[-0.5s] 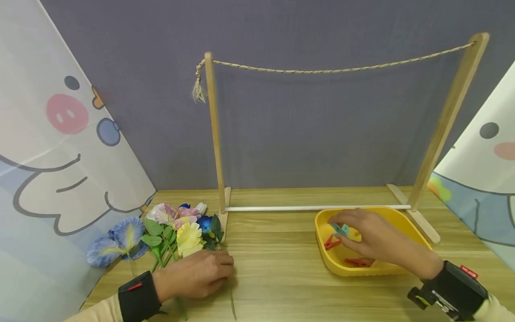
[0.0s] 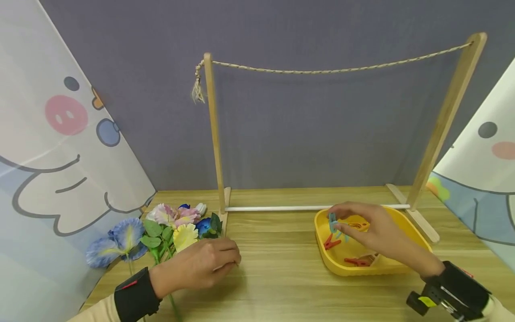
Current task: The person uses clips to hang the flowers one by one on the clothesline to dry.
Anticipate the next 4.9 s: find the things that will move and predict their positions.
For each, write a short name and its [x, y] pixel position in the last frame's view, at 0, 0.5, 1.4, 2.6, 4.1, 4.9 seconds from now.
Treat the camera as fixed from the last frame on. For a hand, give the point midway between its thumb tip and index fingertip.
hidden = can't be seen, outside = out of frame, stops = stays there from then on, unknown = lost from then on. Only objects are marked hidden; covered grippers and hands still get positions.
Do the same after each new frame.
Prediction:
blue rose: [206, 227] [207, 224] [230, 243] [242, 229] [242, 187] [247, 166]
light blue clip: [334, 224] [336, 211] [336, 201] [314, 166] [277, 94] [260, 63]
left hand: [234, 273] [235, 250] [225, 211] [241, 186] [243, 138] [248, 107]
right hand: [336, 224] [344, 209] [346, 198] [323, 159] [280, 78] [260, 43]

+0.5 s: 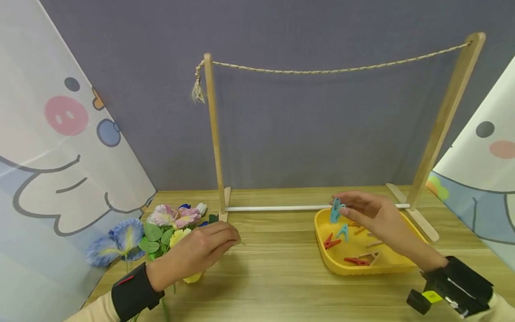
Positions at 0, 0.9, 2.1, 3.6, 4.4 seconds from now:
blue rose: [208, 224] [230, 243] [242, 228] [242, 187] [247, 166]
light blue clip: [336, 210] [336, 200] [314, 165] [277, 94] [260, 63]
left hand: [235, 249] [225, 211] [241, 186] [243, 138] [248, 107]
right hand: [344, 208] [346, 197] [322, 158] [279, 78] [260, 44]

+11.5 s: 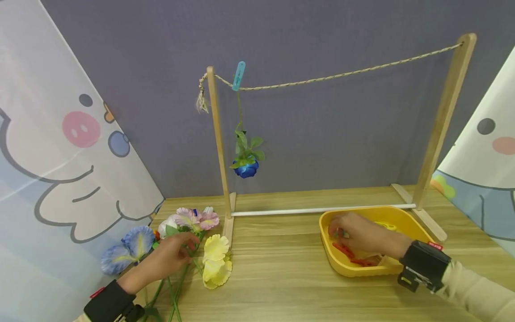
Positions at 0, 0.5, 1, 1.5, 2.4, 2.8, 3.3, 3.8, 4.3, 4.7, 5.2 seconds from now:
white rose: [168, 226] [167, 228] [167, 229] [169, 229] [157, 233] [168, 227] [176, 232] [192, 251] [222, 238] [249, 221] [267, 201]
yellow iris: [216, 261] [215, 262] [215, 259] [219, 246] [228, 237] [229, 240] [245, 253] [247, 262] stops
red clip: [340, 246] [339, 243] [339, 237] [335, 233] [332, 224] [328, 218] [328, 215] [325, 200] [305, 177] [291, 147] [279, 103]
left hand: [189, 257] [190, 274] [193, 274] [198, 263] [206, 254] [205, 259] [208, 263] [215, 234] [233, 201] [247, 177] [264, 150]
right hand: [336, 243] [341, 251] [339, 251] [336, 244] [330, 231] [327, 225] [327, 223] [324, 207] [305, 182] [293, 145] [279, 93]

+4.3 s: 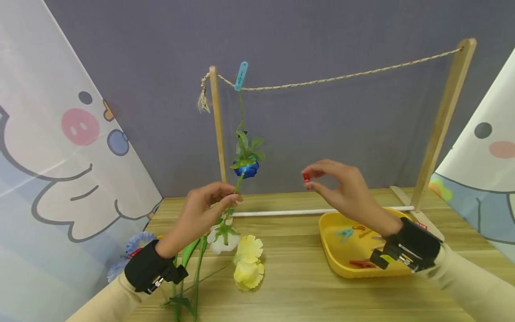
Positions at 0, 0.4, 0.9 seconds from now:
white rose: [223, 238] [250, 221] [267, 201]
red clip: [307, 178] [294, 147] [284, 104]
left hand: [234, 201] [249, 177] [265, 150]
right hand: [306, 183] [295, 145] [283, 94]

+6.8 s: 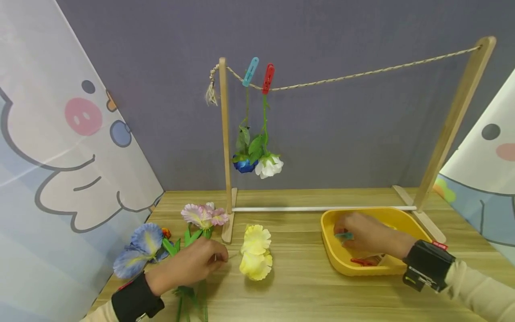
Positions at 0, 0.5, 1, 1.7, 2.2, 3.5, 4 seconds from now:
yellow iris: [256, 252] [243, 215] [235, 215] [260, 299] [260, 301] [228, 284] [260, 260]
light blue clip: [345, 236] [344, 236] [343, 234] [344, 235] [346, 234] [339, 213] [331, 187]
pale blue iris: [139, 250] [149, 251] [160, 263] stops
left hand: [222, 271] [225, 245] [224, 241] [237, 284] [224, 270] [235, 228] [262, 205]
right hand: [343, 246] [343, 245] [341, 244] [342, 244] [343, 243] [336, 216] [332, 192]

